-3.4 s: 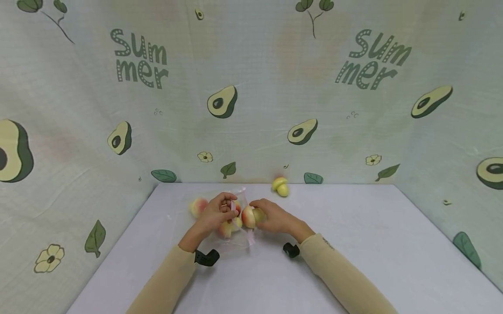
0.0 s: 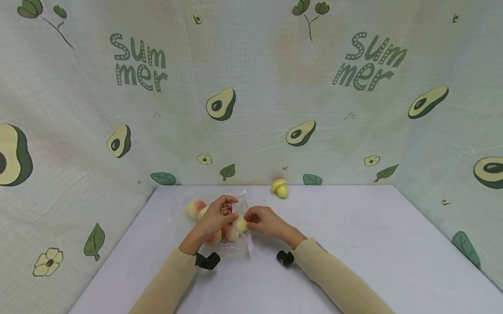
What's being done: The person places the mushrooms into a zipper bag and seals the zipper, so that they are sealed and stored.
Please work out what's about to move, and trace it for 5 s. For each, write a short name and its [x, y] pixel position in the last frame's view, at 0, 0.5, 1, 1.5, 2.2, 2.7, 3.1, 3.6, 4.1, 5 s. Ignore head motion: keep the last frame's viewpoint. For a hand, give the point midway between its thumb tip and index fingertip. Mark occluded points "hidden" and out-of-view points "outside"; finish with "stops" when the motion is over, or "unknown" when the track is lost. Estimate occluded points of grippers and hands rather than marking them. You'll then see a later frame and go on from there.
right hand: [247, 227] [245, 229] [255, 218] [261, 212] [267, 204] [273, 190] [276, 187] [279, 187] stops

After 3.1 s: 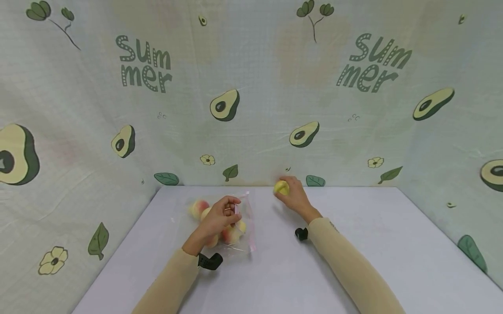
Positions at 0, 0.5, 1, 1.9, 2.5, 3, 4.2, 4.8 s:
bright yellow mushroom with pink cap: [281, 188] [282, 188] [280, 189] [280, 190] [276, 196] [271, 205] [262, 220] [256, 220]
right hand: [279, 188] [282, 188] [282, 190] [283, 190] [278, 197] [273, 207] [267, 220] [262, 219]

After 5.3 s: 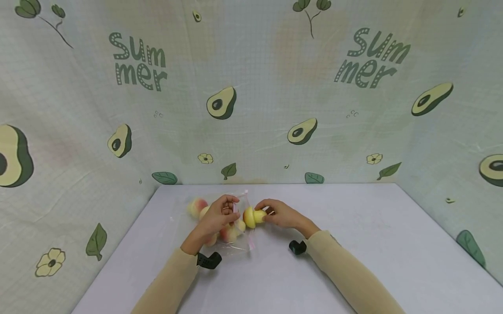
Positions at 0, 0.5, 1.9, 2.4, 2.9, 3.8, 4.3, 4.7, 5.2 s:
bright yellow mushroom with pink cap: [253, 217] [252, 218] [247, 229] [245, 230] [243, 231] [239, 232] stops
right hand: [261, 217] [260, 218] [255, 230] [253, 230] [251, 231] stops

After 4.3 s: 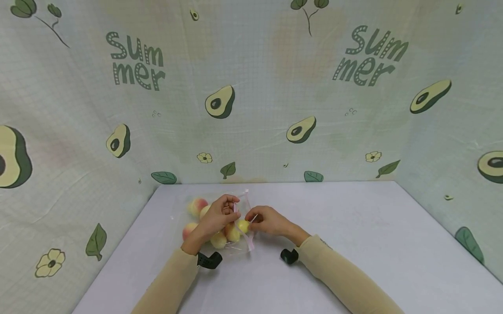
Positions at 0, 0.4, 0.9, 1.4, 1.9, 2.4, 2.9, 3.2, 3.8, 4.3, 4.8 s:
bright yellow mushroom with pink cap: [237, 230] [236, 231] [235, 233] [231, 235] stops
right hand: [248, 228] [247, 229] [248, 231] [245, 234] [246, 234] [245, 233] [244, 232] [244, 232] [253, 220] [259, 212] [261, 210]

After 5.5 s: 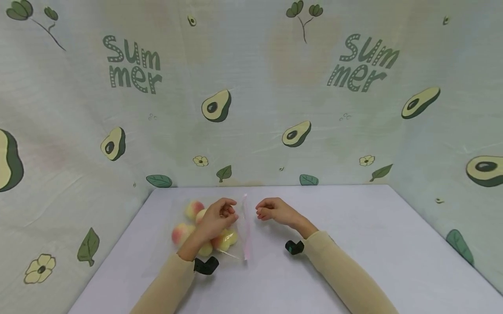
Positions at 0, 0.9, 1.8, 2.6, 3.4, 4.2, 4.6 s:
left hand: [237, 213] [236, 198] [241, 192] stops
right hand: [259, 213] [255, 207] [251, 197] [246, 196] [244, 196] stops

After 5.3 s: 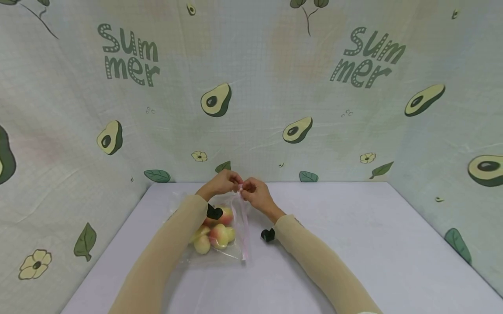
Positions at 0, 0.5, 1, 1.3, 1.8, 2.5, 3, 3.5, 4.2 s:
right hand: [242, 192] [242, 196] [241, 200] [241, 203] [240, 209] [241, 218] [240, 224] [240, 228] [240, 233]

